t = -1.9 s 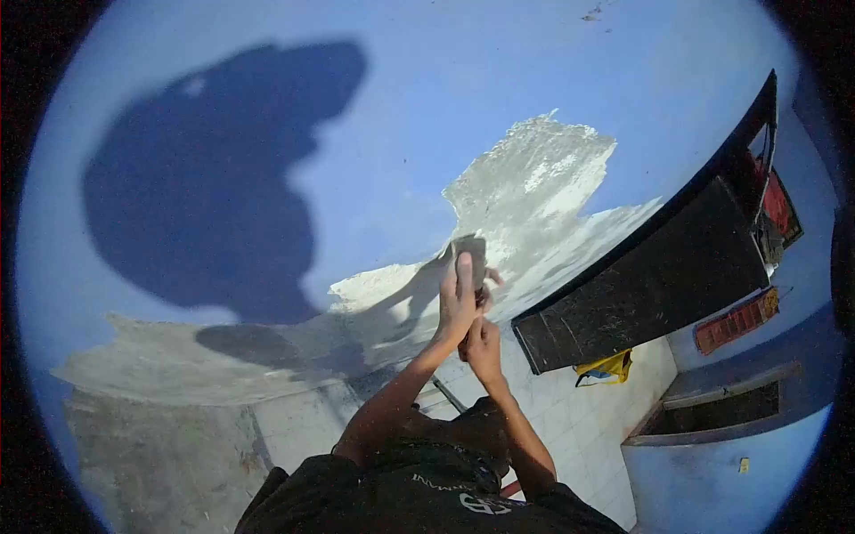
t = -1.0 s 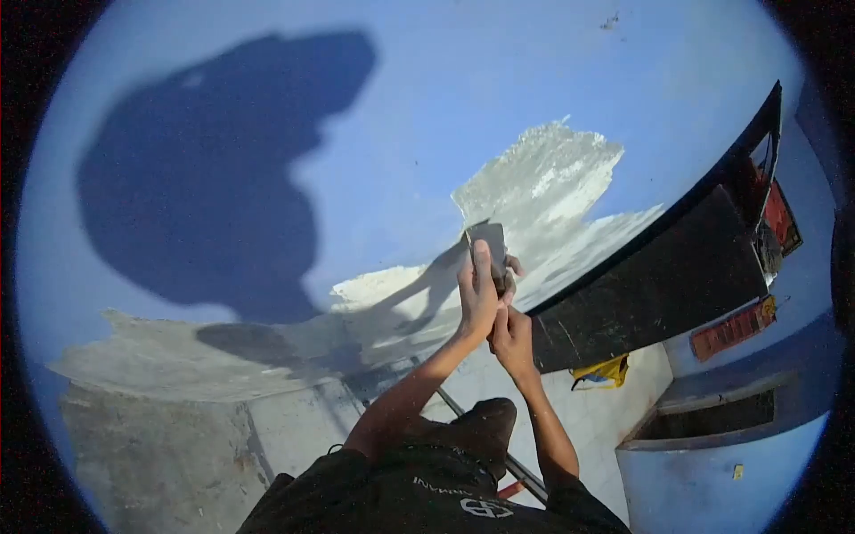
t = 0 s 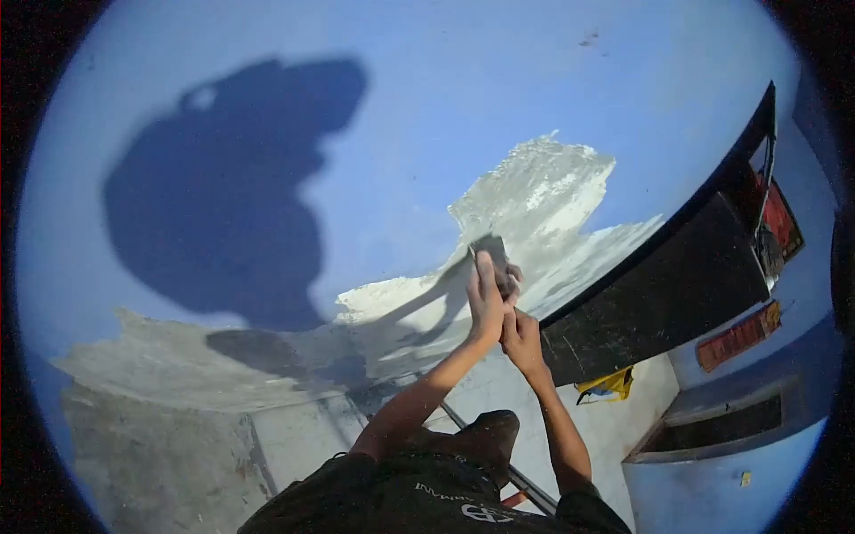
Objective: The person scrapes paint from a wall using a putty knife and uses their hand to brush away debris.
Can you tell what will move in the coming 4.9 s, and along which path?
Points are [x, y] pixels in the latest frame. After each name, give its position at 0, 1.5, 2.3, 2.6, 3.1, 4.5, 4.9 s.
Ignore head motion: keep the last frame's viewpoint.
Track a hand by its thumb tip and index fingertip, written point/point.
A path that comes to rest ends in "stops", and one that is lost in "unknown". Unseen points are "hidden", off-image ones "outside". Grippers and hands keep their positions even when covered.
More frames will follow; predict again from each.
metal putty knife with black handle: [504, 284] [494, 278] [509, 280] [489, 256] [496, 274] [503, 278] [492, 273]
left hand: [484, 252]/[502, 271] [466, 239]/[497, 256] [482, 248]/[511, 272] [456, 212]/[495, 232] [469, 238]/[502, 251] [474, 241]/[503, 257] [467, 234]/[499, 254]
right hand: [506, 307]/[501, 327] [498, 300]/[493, 329] [510, 307]/[505, 332] [497, 282]/[489, 307] [500, 299]/[495, 322] [502, 298]/[497, 326] [496, 295]/[488, 325]

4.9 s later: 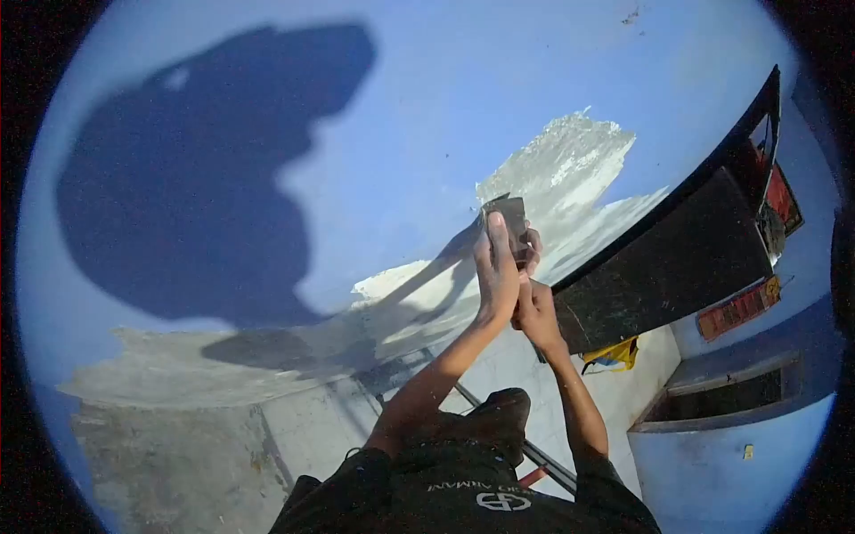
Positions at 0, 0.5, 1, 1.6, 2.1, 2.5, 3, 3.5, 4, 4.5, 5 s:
metal putty knife with black handle: [518, 252] [523, 260] [521, 260] [514, 261] [511, 243] [496, 240] [532, 296] [513, 416] [487, 416] [502, 388] [551, 363]
left hand: [495, 214]/[526, 233] [497, 223]/[527, 237] [499, 227]/[529, 246] [497, 221]/[525, 237] [490, 199]/[523, 218] [479, 196]/[514, 215] [489, 301]/[491, 303] [335, 431]/[335, 419] [447, 238]/[464, 224] [462, 242]/[457, 223] [500, 403]/[493, 400]
right hand: [521, 274]/[512, 305] [525, 281]/[520, 312] [530, 287]/[524, 319] [515, 279]/[506, 309] [510, 271]/[502, 305] [501, 269]/[489, 302] [533, 317]/[515, 337] [510, 413]/[503, 420] [489, 426]/[484, 438] [501, 397]/[505, 404] [560, 384]/[558, 381]

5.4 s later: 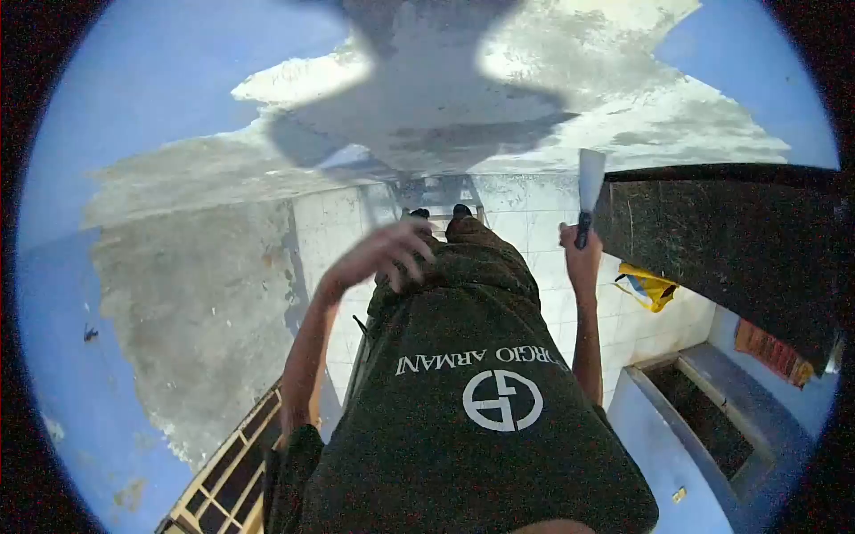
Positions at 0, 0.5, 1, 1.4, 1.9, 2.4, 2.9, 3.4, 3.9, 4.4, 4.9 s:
metal putty knife with black handle: [586, 204] [577, 198] [430, 213] [368, 236] [377, 245] [436, 131] [427, 82] [377, 29] [419, 72] [432, 70] [417, 49]
left hand: [409, 233]/[430, 230] [508, 293]/[515, 278] [397, 212]/[398, 198] [359, 149]/[368, 143] [377, 141]/[387, 140] [384, 87]/[420, 80] [374, 44]/[423, 56] [310, 8]/[381, 21] [351, 37]/[410, 49] [357, 31]/[417, 46] [327, 2]/[405, 25]
right hand: [564, 226]/[566, 237] [564, 214]/[565, 230] [454, 240]/[452, 229] [400, 255]/[402, 252] [400, 258]/[419, 261] [437, 168]/[435, 172] [434, 120]/[432, 131] [397, 82]/[407, 89] [438, 118]/[439, 112] [447, 126]/[448, 126] [436, 109]/[438, 106]

